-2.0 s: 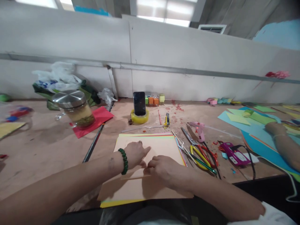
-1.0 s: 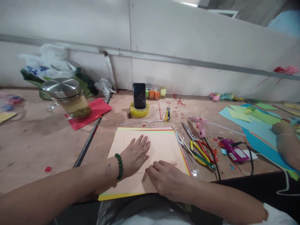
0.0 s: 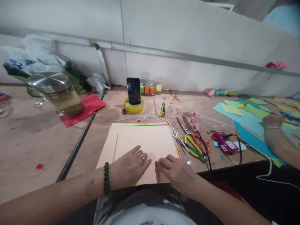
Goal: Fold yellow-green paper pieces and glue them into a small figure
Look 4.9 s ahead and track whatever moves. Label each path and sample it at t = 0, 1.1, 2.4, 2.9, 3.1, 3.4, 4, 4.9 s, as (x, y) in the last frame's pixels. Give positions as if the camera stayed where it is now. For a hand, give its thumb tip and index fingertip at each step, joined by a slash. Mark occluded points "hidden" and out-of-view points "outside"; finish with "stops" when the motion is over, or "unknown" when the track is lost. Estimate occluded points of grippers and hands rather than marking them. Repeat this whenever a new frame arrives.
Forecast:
peach paper sheet: (142, 148) (141, 150) (142, 148) (143, 163) (138, 166) (148, 161) (147, 166) (139, 154)
left hand: (144, 166)/(150, 161) (129, 176)/(140, 164) (131, 144)/(133, 126) (127, 181)/(142, 168) unknown
right hand: (163, 170)/(157, 165) (154, 173)/(148, 171) (174, 167)/(163, 168) (170, 161)/(171, 158) (166, 176)/(160, 174) (171, 172)/(162, 171) (173, 174)/(167, 170) (174, 166)/(172, 172)

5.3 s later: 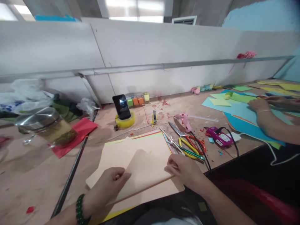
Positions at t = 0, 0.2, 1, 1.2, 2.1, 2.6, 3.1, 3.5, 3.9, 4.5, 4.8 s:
peach paper sheet: (132, 170) (132, 169) (135, 180) (129, 170) (125, 168) (125, 166) (127, 169) (129, 171) (134, 172) (145, 171) (148, 171)
green utility knife: (192, 154) (192, 154) (192, 154) (192, 154) (192, 154) (192, 154) (189, 152) (206, 149) (206, 157) (191, 182) (192, 187)
left hand: (133, 171)/(120, 182) (130, 172)/(121, 184) (122, 220)/(135, 206) (116, 196)/(119, 201) (140, 209)/(135, 180) (128, 218)/(127, 189) unknown
right hand: (168, 166)/(171, 168) (169, 168)/(169, 164) (167, 182)/(160, 184) (177, 158)/(177, 145) (142, 185)/(136, 177) (158, 169)/(155, 163) (191, 153)/(190, 151) (213, 154)/(214, 157) (215, 162)/(211, 162) (196, 183)/(195, 185) (196, 187)/(195, 190)

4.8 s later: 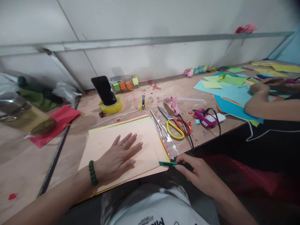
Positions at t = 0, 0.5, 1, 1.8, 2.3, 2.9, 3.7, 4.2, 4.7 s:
green utility knife: (173, 164) (173, 167) (170, 170) (161, 176) (166, 169) (157, 173) (151, 176) (143, 181) (127, 188)
right hand: (177, 164)/(176, 166) (179, 166)/(179, 169) (175, 169)/(175, 172) (169, 173)/(169, 176) (171, 167)/(170, 169) (164, 172)/(164, 175) (157, 176)/(158, 179) (150, 180)/(152, 183) (136, 188)/(137, 189)

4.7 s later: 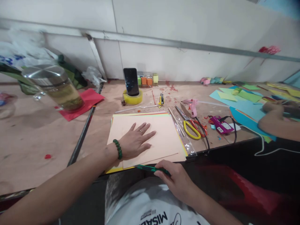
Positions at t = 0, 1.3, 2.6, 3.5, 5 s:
peach paper sheet: (149, 143) (144, 143) (138, 139) (149, 140) (134, 135)
green utility knife: (152, 169) (185, 129) (183, 131) stops
left hand: (152, 145)/(155, 133) (146, 149)/(147, 126) (149, 166)/(152, 151) (137, 158)/(143, 153) (140, 141)/(136, 146)
right hand: (157, 171)/(156, 173) (189, 133)/(187, 129) (176, 152)/(166, 146) (180, 161)/(172, 158) (146, 133)/(148, 130)

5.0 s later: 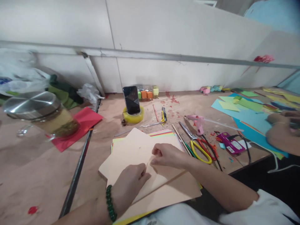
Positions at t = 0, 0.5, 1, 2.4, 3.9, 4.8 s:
peach paper sheet: (138, 166) (138, 165) (139, 165) (145, 169) (149, 162) (151, 162)
left hand: (146, 173)/(142, 181) (145, 174)/(143, 181) (145, 174)/(144, 181) (162, 163)/(159, 168) (156, 146)/(151, 152) (154, 149)/(147, 156)
right hand: (153, 163)/(154, 157) (154, 166)/(155, 158) (153, 164)/(154, 157) (160, 163)/(160, 166) (176, 142)/(178, 128) (193, 135)/(196, 126)

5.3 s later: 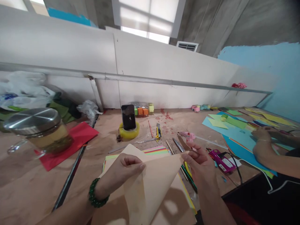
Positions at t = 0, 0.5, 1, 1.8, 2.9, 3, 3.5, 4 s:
peach paper sheet: (143, 181) (146, 179) (146, 177) (138, 181) (132, 183) stops
left hand: (147, 165)/(143, 174) (149, 167)/(142, 177) (147, 167)/(139, 174) (142, 165)/(135, 172) (134, 167)/(136, 168) (137, 166)/(142, 161) (145, 176)/(154, 169) (148, 177)/(161, 164)
right hand: (182, 153)/(187, 144) (184, 152)/(187, 144) (182, 154)/(187, 143) (171, 153)/(175, 146) (165, 160)/(164, 156) stops

